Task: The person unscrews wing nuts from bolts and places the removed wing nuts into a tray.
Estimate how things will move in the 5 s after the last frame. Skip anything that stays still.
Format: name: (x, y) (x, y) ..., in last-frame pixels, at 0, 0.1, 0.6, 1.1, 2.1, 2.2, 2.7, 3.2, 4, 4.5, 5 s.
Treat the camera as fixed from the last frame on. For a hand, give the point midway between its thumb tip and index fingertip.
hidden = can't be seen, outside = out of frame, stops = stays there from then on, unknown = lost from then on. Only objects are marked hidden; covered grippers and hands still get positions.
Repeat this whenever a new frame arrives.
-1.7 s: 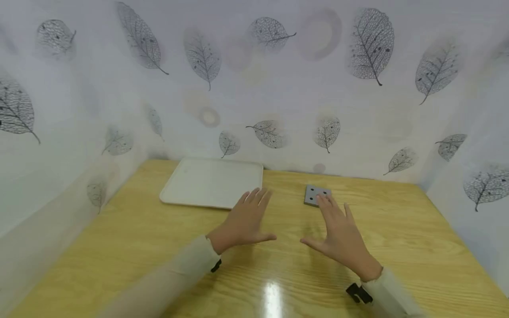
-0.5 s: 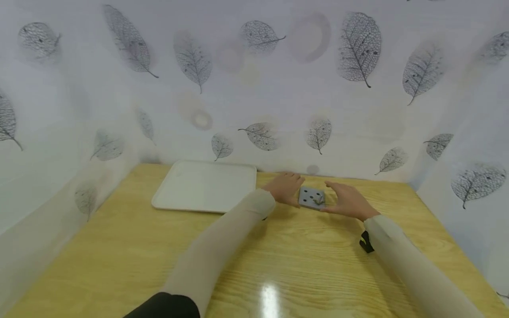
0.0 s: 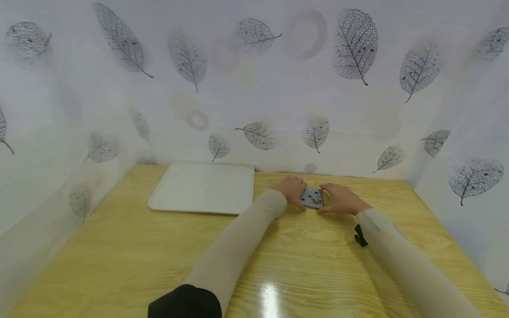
gray metal plate with holes and a bolt: (312, 198) (312, 198) (310, 200) (311, 200) (306, 202) (305, 204) (297, 211) (298, 208) (307, 216) (305, 219) (298, 215)
metal wing nut: (317, 201) (317, 201) (316, 202) (316, 203) (312, 208) (311, 209) (305, 218) (304, 212) (298, 219) (297, 226) (291, 223)
left hand: (306, 198) (305, 198) (303, 199) (305, 201) (298, 205) (297, 206) (290, 214) (293, 214) (305, 223) (303, 228) (298, 224)
right hand: (318, 199) (318, 199) (316, 201) (316, 203) (315, 204) (313, 207) (308, 215) (310, 207) (302, 206) (301, 215) (292, 224)

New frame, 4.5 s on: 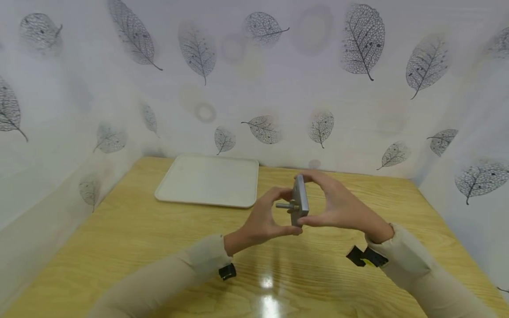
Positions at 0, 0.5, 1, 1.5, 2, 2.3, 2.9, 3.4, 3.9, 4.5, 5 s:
gray metal plate with holes and a bolt: (299, 201) (294, 198) (293, 202) (291, 203) (291, 205) stops
metal wing nut: (293, 208) (287, 205) (285, 209) (284, 211) (283, 213) (283, 212) (281, 211) stops
left hand: (299, 212) (295, 208) (293, 212) (292, 213) (292, 212) (285, 209) (282, 211) (282, 210) (279, 207) (279, 214) (276, 206)
right hand: (297, 199) (289, 207) (288, 211) (288, 211) (287, 210) (287, 211) (285, 213) stops

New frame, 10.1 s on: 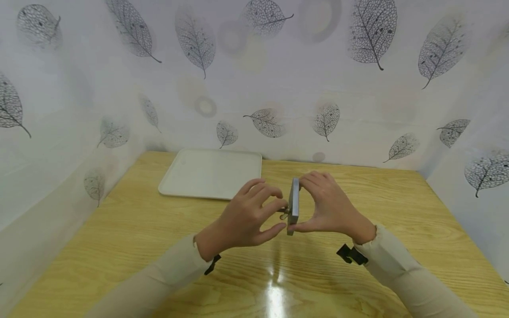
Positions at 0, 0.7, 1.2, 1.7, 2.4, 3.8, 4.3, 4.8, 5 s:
left hand: (285, 216) (284, 204) (284, 214) (285, 212) (284, 209) (284, 211) (284, 211) (284, 200) (284, 199)

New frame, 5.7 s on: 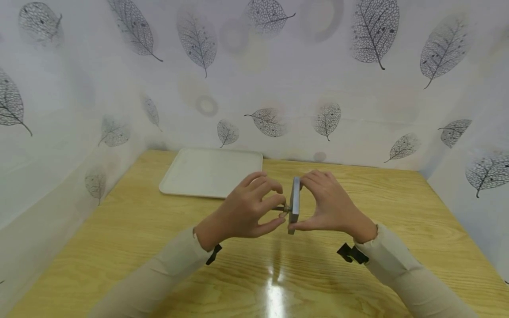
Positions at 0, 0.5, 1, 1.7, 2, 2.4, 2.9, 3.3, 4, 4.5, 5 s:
left hand: (283, 212) (282, 210) (282, 200) (283, 214) (283, 210) (282, 198) (280, 204) (282, 212) (279, 198) (283, 212) (280, 200)

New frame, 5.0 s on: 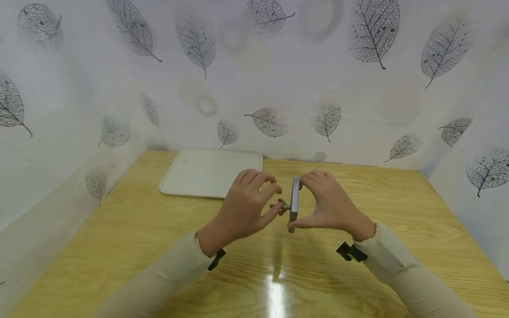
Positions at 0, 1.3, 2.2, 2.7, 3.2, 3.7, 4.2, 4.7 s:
left hand: (280, 200) (282, 205) (283, 214) (283, 206) (283, 201) (284, 212) (282, 208) (280, 202)

